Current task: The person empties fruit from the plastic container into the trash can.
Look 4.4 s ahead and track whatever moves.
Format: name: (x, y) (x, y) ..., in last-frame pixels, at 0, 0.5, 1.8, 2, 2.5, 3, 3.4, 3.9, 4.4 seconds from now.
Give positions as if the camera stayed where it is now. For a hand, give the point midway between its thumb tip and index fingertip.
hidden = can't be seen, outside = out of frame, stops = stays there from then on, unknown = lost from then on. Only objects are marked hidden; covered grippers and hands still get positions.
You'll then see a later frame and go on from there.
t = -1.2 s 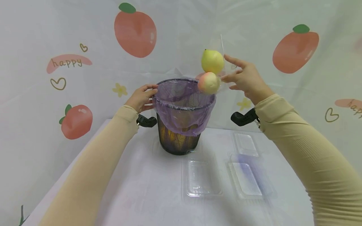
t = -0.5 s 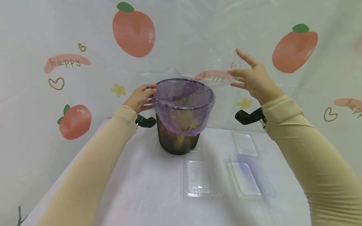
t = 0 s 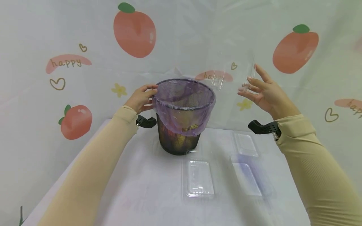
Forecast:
clear plastic container: (235, 75) (244, 92) (217, 138) (214, 139) stops
right hand: (251, 70) (260, 94) (231, 133) (228, 133) (225, 133) (229, 136) (229, 139) (229, 140) unknown

